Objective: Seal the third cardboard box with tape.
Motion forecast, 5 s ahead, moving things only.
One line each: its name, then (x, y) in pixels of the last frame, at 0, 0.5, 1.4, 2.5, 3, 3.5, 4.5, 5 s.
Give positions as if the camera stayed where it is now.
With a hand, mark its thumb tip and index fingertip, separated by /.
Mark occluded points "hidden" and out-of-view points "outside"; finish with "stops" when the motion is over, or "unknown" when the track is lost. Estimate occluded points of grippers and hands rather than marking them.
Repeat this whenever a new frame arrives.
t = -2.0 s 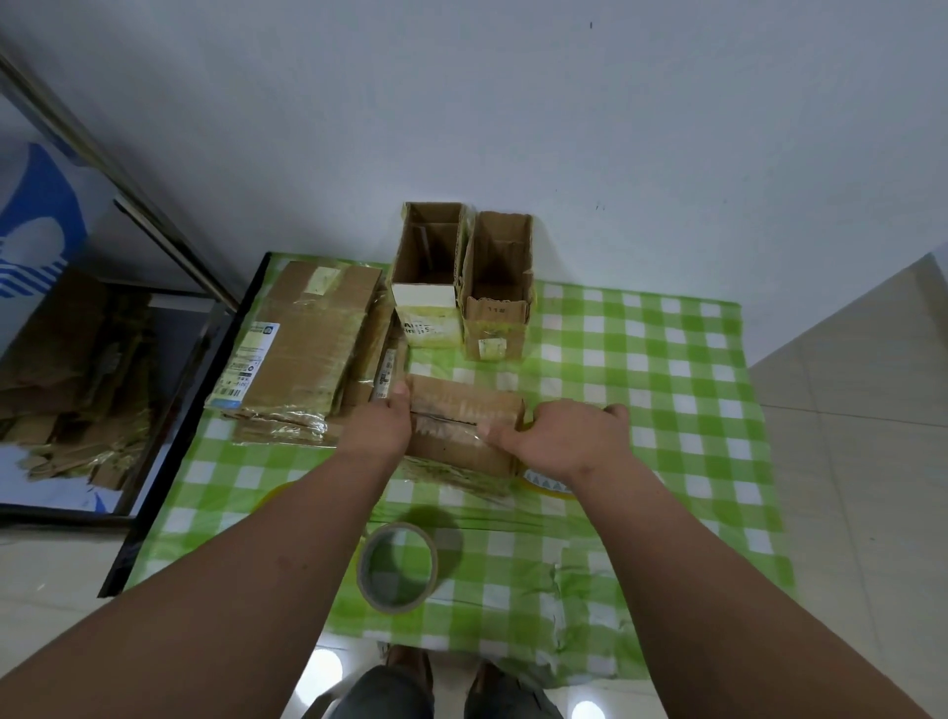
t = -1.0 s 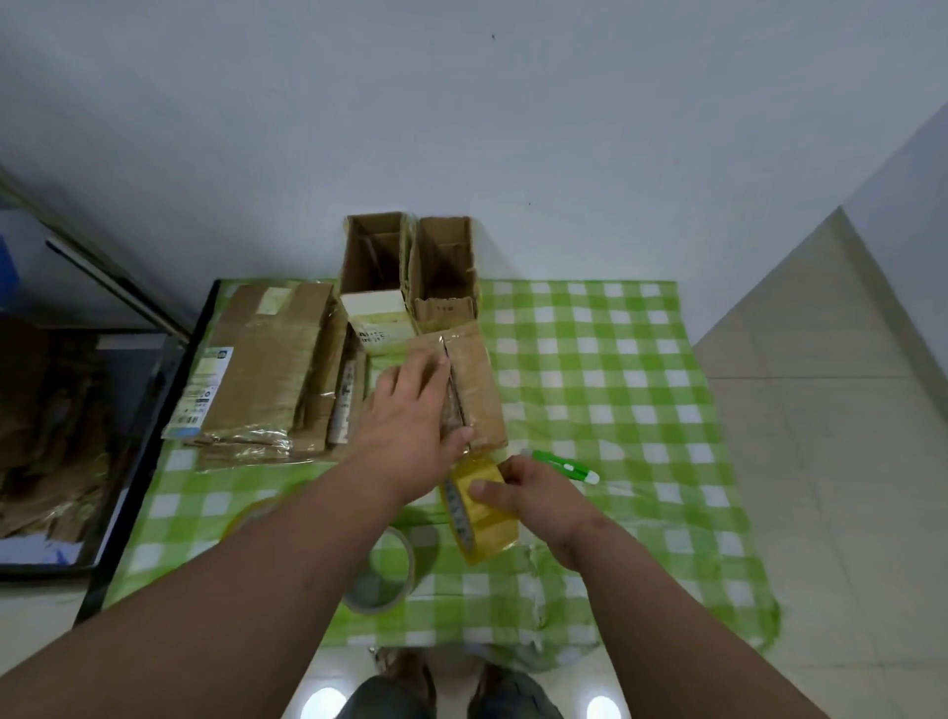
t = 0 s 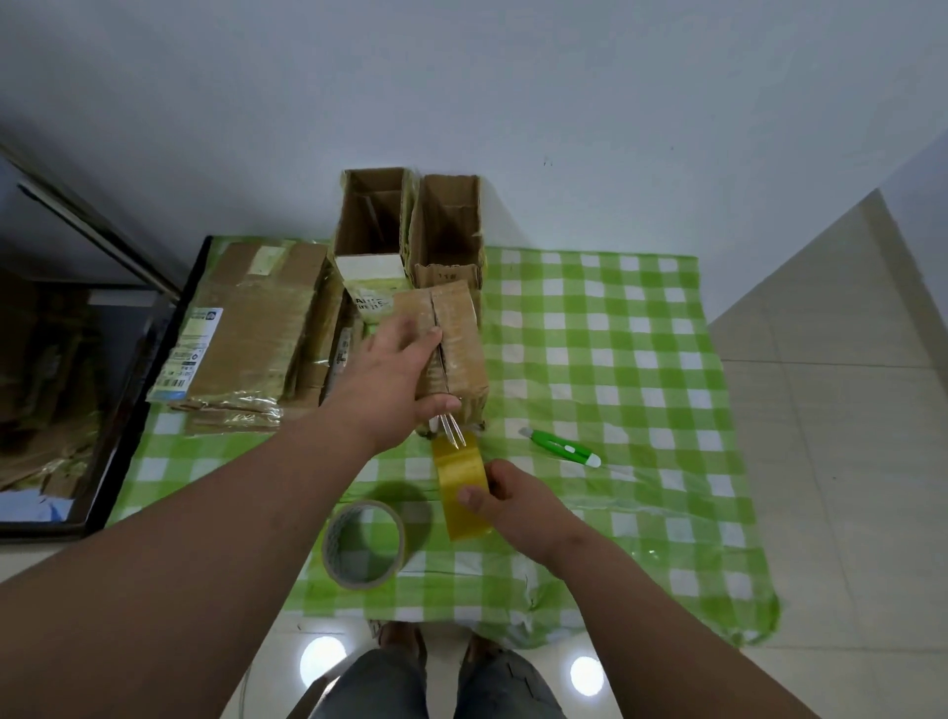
green utility knife: (563, 448) (563, 448) (554, 418) (463, 431) (504, 424) (533, 450) hidden hidden
left hand: (457, 395)/(434, 319) (451, 429)/(430, 349) (451, 451)/(418, 349) (437, 428)/(417, 346) (434, 425)/(413, 341) (437, 429)/(416, 342) (424, 426)/(432, 354) (422, 425)/(426, 348)
right hand: (458, 485)/(464, 486) (496, 485)/(487, 481) (556, 430)/(565, 431) (464, 433)/(470, 432) (512, 428)/(516, 428) (533, 454)/(532, 425) (450, 396)/(475, 351) (497, 398)/(485, 342)

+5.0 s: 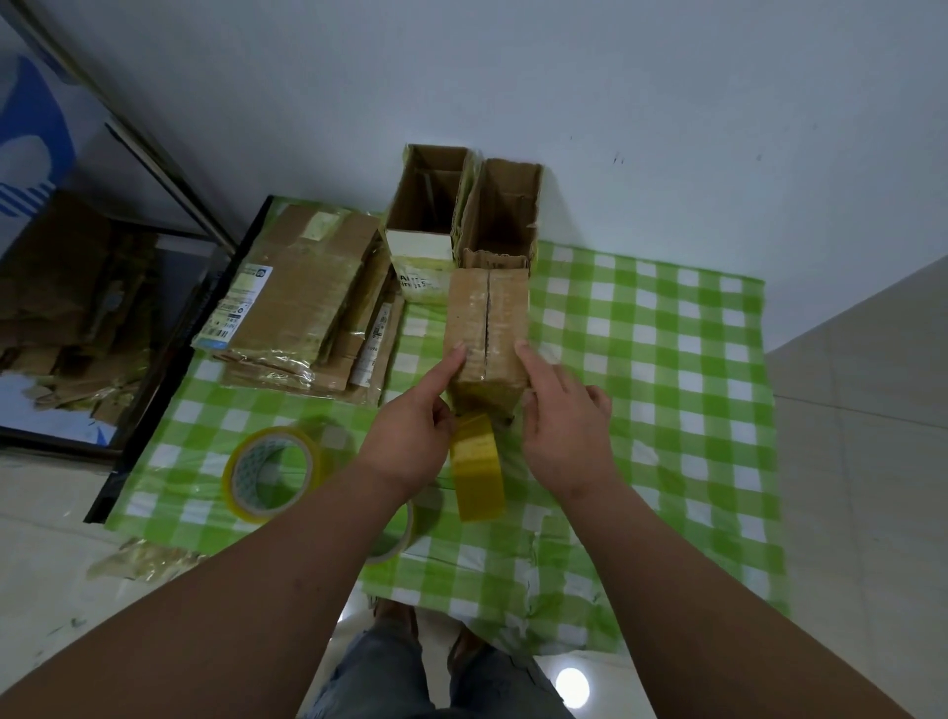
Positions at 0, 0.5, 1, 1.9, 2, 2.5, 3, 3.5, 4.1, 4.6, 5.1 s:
yellow packing tape roll: (477, 468) (471, 476) (490, 489) (594, 443) (607, 425) (626, 392) (623, 394) (582, 391) (534, 396) (543, 390) (533, 392)
left hand: (447, 412)/(463, 335) (441, 429)/(451, 408) (443, 423)/(445, 433) (415, 369)/(413, 367) (422, 371)/(419, 365) (402, 375)/(397, 373) (403, 372)/(399, 374) (425, 371)/(417, 387) (425, 383)/(429, 370) (436, 386)/(446, 357) (446, 383)/(446, 365)
right hand: (527, 397)/(524, 338) (457, 499)/(465, 493) (473, 475)/(503, 489) (612, 414)/(610, 426) (617, 395)/(624, 409) (578, 344)/(603, 366) (575, 341)/(611, 377) (555, 353)/(588, 382) (529, 365)/(541, 369) (510, 394)/(517, 387) (497, 391)/(513, 386)

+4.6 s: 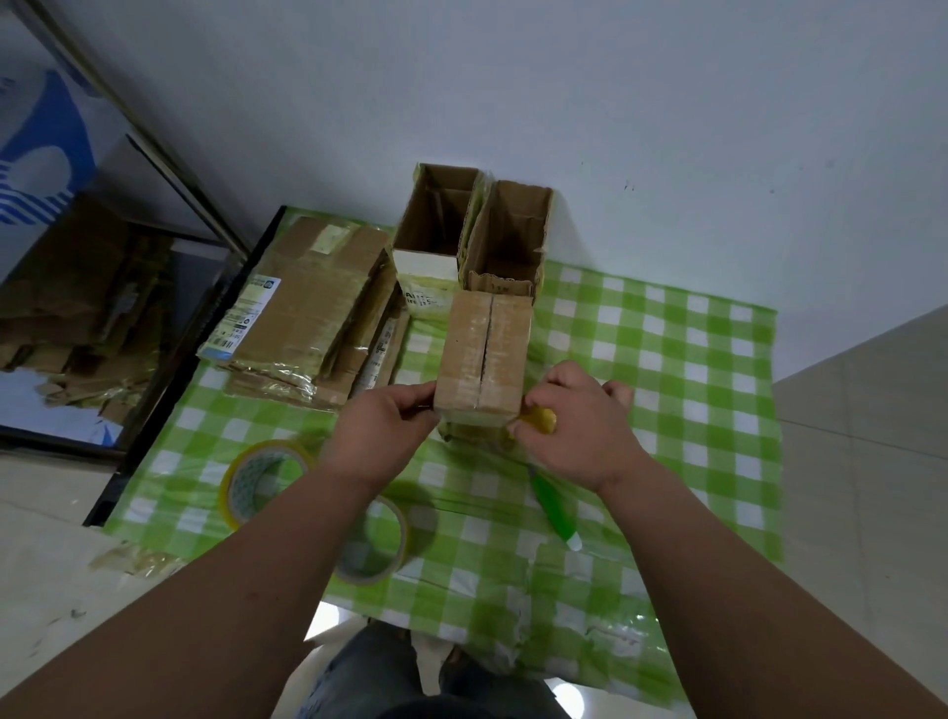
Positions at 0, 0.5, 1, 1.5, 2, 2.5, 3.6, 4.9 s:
closed brown cardboard box: (484, 360) (482, 357) (486, 358) (486, 356) (486, 354) (487, 355) (506, 369) (504, 384)
yellow packing tape roll: (542, 420) (534, 421) (531, 422) (531, 420) (532, 420) (529, 422) (513, 482) (447, 506)
left hand: (435, 410)/(446, 380) (444, 406)/(446, 388) (458, 403)/(451, 381) (458, 405)/(451, 384) (459, 409)/(450, 385) (461, 408)/(446, 389) (493, 437)/(448, 339) (452, 412)/(462, 308)
right hand: (508, 422)/(517, 413) (496, 418)/(513, 411) (482, 422)/(510, 406) (483, 416)/(508, 403) (488, 408)/(512, 401) (490, 409)/(512, 402) (508, 471)/(507, 444) (449, 495)/(455, 503)

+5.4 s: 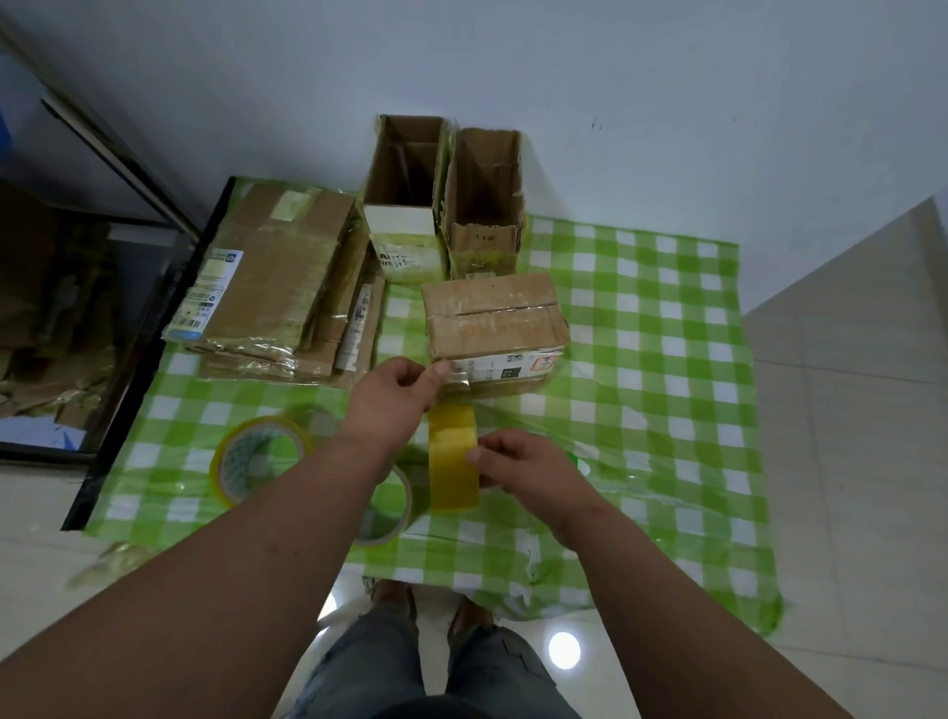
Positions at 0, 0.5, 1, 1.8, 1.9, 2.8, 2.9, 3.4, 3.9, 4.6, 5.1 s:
yellow packing tape roll: (453, 458) (453, 460) (453, 460) (453, 460) (453, 460) (453, 460) (455, 462) (453, 463) (454, 460) (458, 441) (504, 424)
green utility knife: (578, 464) (538, 451) (505, 406) (462, 403) (463, 400) hidden hidden hidden hidden hidden (564, 450)
left hand: (447, 361)/(433, 388) (444, 409)/(440, 402) (440, 401)/(442, 403) (439, 398)/(440, 405) (443, 399)/(445, 405) (446, 404)/(446, 405) (446, 406)/(446, 406) (436, 400)/(440, 392) (450, 369)/(441, 306) (438, 370)/(437, 307) (414, 360)/(434, 299)
right hand: (469, 448)/(468, 456) (552, 454)/(553, 447) (497, 411)/(501, 401) (463, 404)/(469, 390) (464, 401)/(470, 387) (472, 396)/(477, 387) (455, 401)/(460, 405) (456, 400)/(455, 409) (463, 405)/(462, 413) (498, 399)/(494, 407) (527, 369)/(529, 377)

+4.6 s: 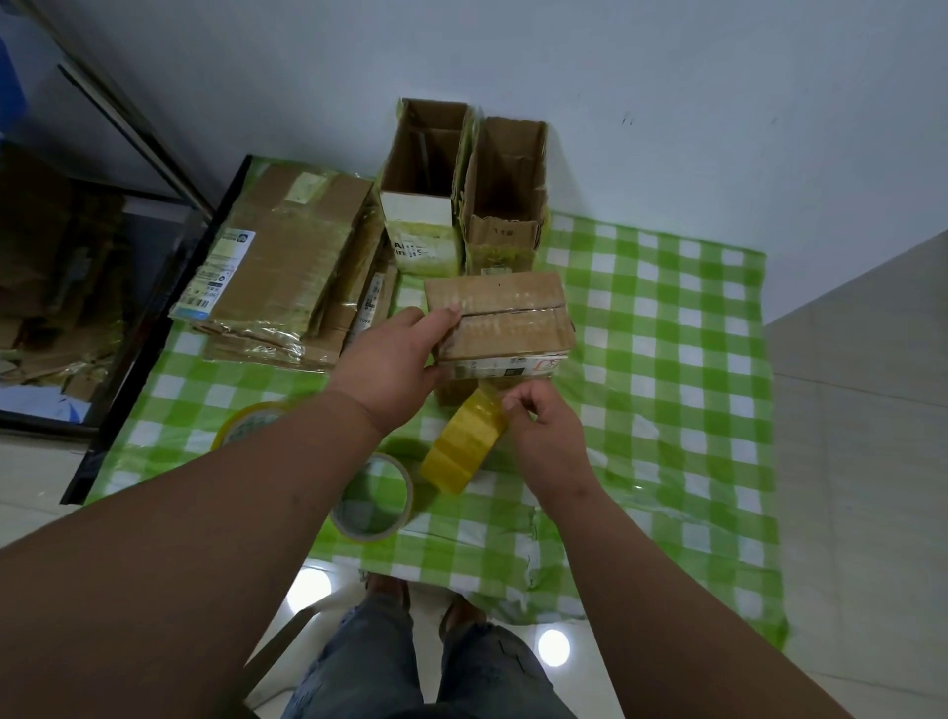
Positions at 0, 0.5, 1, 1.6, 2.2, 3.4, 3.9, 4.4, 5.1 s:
closed brown cardboard box: (499, 328) (498, 325) (485, 320) (478, 320) (463, 302) (468, 308) stops
yellow packing tape roll: (464, 440) (512, 426) (529, 423) (547, 413) (514, 386) (524, 451) (524, 465) (499, 431) (564, 426)
left hand: (447, 366)/(450, 301) (424, 354)/(448, 293) (401, 341)/(430, 269) (444, 311)/(406, 278) (454, 314)/(407, 290) (532, 371)/(514, 354) (503, 382)/(494, 390) (429, 362)/(425, 369) (378, 324)/(372, 329)
right hand: (508, 400)/(503, 409) (540, 371)/(542, 380) (556, 350)/(548, 361) (574, 337)/(571, 350) (542, 337)/(544, 344) (521, 371)/(523, 390) (511, 390)/(505, 383) (519, 454)/(527, 457) (568, 380)/(571, 400)

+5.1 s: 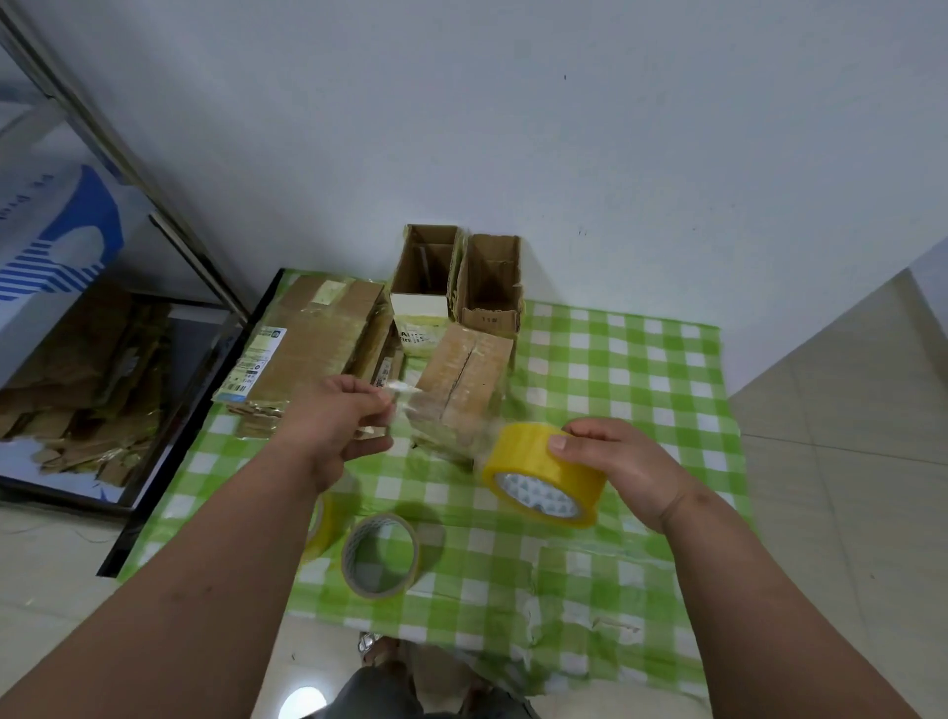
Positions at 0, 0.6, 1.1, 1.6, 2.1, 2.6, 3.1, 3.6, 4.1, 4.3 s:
yellow packing tape roll: (544, 474) (561, 479) (553, 475) (493, 463) (492, 458) (492, 452) (492, 447) hidden hidden hidden
left hand: (388, 396)/(383, 400) (381, 399)/(373, 398) (399, 400)/(383, 405) (415, 405)/(405, 416) (407, 401)/(413, 394) (425, 414)/(428, 389) (419, 407)/(431, 390) (429, 412)/(435, 388) (423, 414)/(425, 385) (427, 424)/(413, 397)
right hand: (540, 431)/(548, 452) (542, 432)/(567, 464) (538, 437)/(546, 452) (513, 448)/(482, 448) (474, 434)/(469, 434) (456, 429)/(473, 431) (470, 429)/(473, 442) (454, 425)/(480, 437) stops

